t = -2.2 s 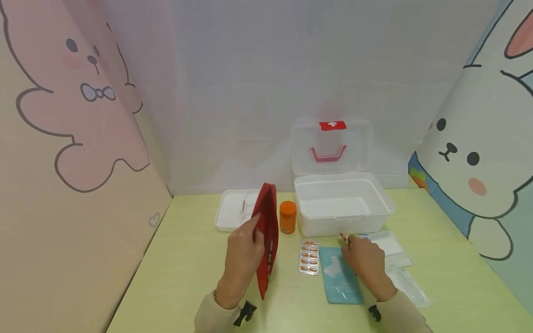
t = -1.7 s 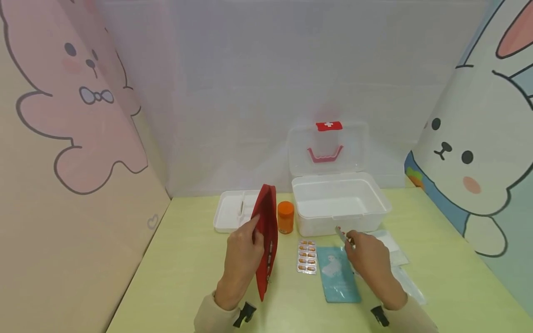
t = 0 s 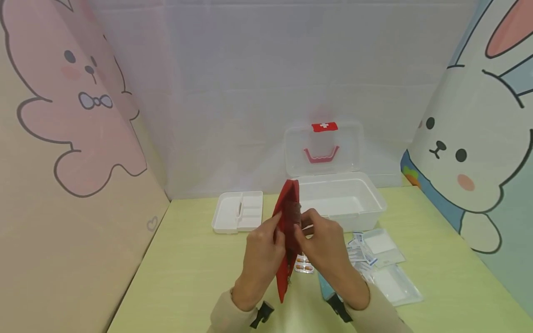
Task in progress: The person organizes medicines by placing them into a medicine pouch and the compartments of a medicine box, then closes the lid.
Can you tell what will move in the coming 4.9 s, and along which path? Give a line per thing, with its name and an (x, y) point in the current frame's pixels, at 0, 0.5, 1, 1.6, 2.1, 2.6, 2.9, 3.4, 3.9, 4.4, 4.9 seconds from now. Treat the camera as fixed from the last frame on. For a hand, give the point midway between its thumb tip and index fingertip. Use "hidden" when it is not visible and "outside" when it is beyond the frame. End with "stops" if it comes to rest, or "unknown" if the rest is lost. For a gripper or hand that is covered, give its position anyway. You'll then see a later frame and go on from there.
red medicine pouch: (287, 239) (294, 240) (297, 241) (297, 240) (292, 240) (290, 240) (285, 241) (276, 239) (268, 237) stops
blister pack of orange capsules: (304, 263) (304, 263) (304, 263) (304, 263) (304, 263) (304, 263) (304, 263) (304, 263) (304, 263) (304, 263) (299, 251)
left hand: (280, 219) (290, 222) (293, 223) (289, 224) (279, 225) (276, 226) (274, 224) (265, 221) (256, 220) stops
right hand: (296, 224) (298, 223) (296, 221) (292, 226) (296, 232) (295, 232) (292, 227) (300, 223) (318, 232) (310, 245) (307, 248)

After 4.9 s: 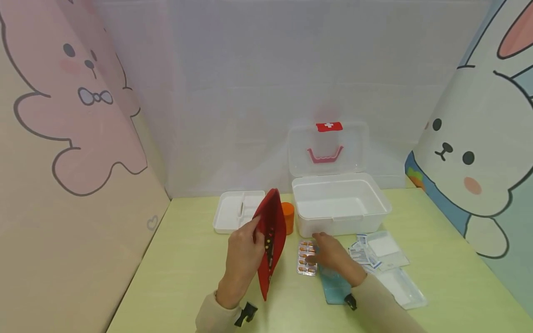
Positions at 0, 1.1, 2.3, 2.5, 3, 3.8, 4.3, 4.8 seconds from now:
red medicine pouch: (272, 240) (271, 240) (270, 240) (270, 239) (276, 238) (285, 241) (294, 242) (300, 243)
blister pack of orange capsules: (307, 258) (304, 260) (315, 245) (318, 242) (323, 242) (317, 247) (311, 242) (313, 240)
left hand: (261, 222) (260, 222) (259, 221) (260, 220) (265, 220) (280, 221) (287, 222) (294, 224)
right hand: (310, 250) (307, 252) (318, 227) (320, 223) (325, 218) (306, 215) (302, 213) (301, 218)

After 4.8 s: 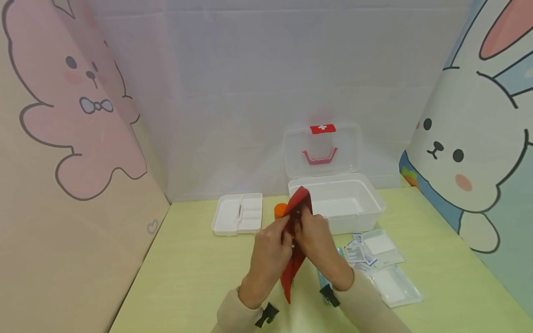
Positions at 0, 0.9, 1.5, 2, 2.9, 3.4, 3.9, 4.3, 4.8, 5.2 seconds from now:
red medicine pouch: (295, 240) (296, 241) (295, 241) (293, 241) (287, 239) (275, 235) stops
light blue flat packet: (326, 280) (326, 280) (326, 280) (326, 280) (326, 280) (326, 280) (326, 280) (329, 269) stops
left hand: (289, 223) (289, 224) (282, 225) (282, 225) (276, 221) (262, 219) stops
right hand: (296, 217) (294, 222) (296, 225) (295, 225) (301, 218) (326, 227) (334, 249) (337, 265) (337, 269) (336, 270)

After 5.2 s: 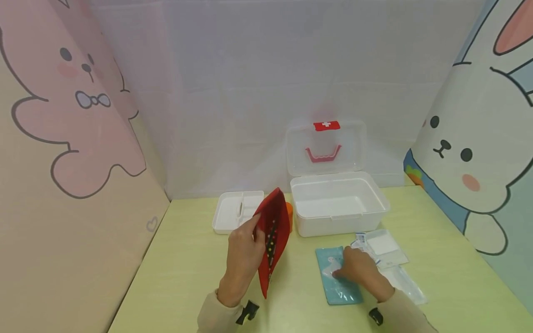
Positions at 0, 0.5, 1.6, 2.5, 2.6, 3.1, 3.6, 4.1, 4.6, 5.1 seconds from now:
red medicine pouch: (274, 238) (274, 239) (275, 241) (277, 241) (279, 241) (283, 240) (284, 242) (291, 244) (297, 244) (299, 244)
light blue flat packet: (337, 276) (336, 272) (336, 274) (339, 252) (339, 249) (327, 248) (312, 247) (303, 244) (304, 235) (305, 233)
left hand: (261, 221) (262, 221) (262, 223) (265, 223) (266, 222) (273, 221) (279, 223) (284, 225) (289, 225) (291, 226)
right hand: (339, 270) (340, 268) (343, 251) (347, 229) (347, 225) (331, 219) (313, 219) (303, 220) (297, 228) (297, 234)

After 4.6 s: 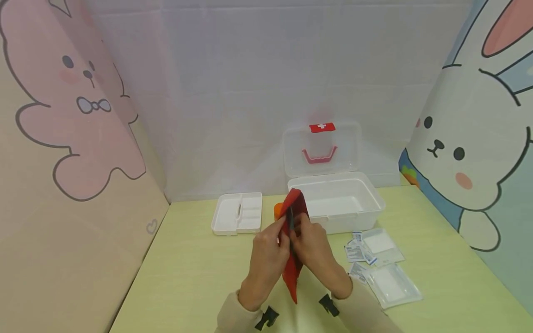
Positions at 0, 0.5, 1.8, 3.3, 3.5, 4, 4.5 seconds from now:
red medicine pouch: (293, 242) (295, 242) (285, 243) (257, 239) (259, 236) (258, 233) (258, 232)
light blue flat packet: (292, 227) (292, 227) (283, 231) (255, 232) (258, 228) stops
orange medicine bottle: hidden hidden hidden (282, 220) (281, 220) (281, 223) (285, 208)
left hand: (285, 224) (287, 225) (273, 225) (243, 224) (247, 224) stops
right hand: (293, 227) (293, 233) (292, 226) (279, 213) (277, 214) (276, 218) (285, 205)

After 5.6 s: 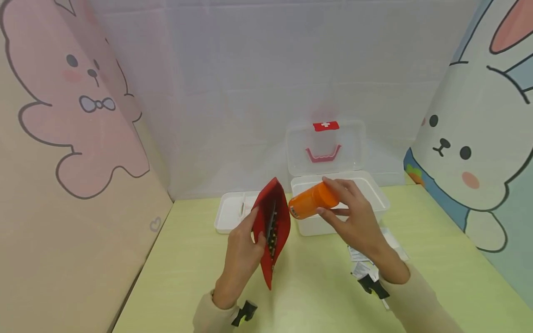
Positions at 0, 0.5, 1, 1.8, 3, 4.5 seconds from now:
red medicine pouch: (272, 229) (284, 234) (287, 235) (289, 238) (293, 240) (293, 236)
light blue flat packet: (272, 222) (282, 232) (285, 234) (291, 245) hidden hidden
orange medicine bottle: (313, 201) (305, 205) (303, 206) (299, 216) (294, 237) hidden
left hand: (261, 220) (274, 220) (277, 221) (279, 222) (287, 228) (288, 227)
right hand: (319, 196) (314, 201) (314, 204) (300, 217) (297, 223) (293, 226)

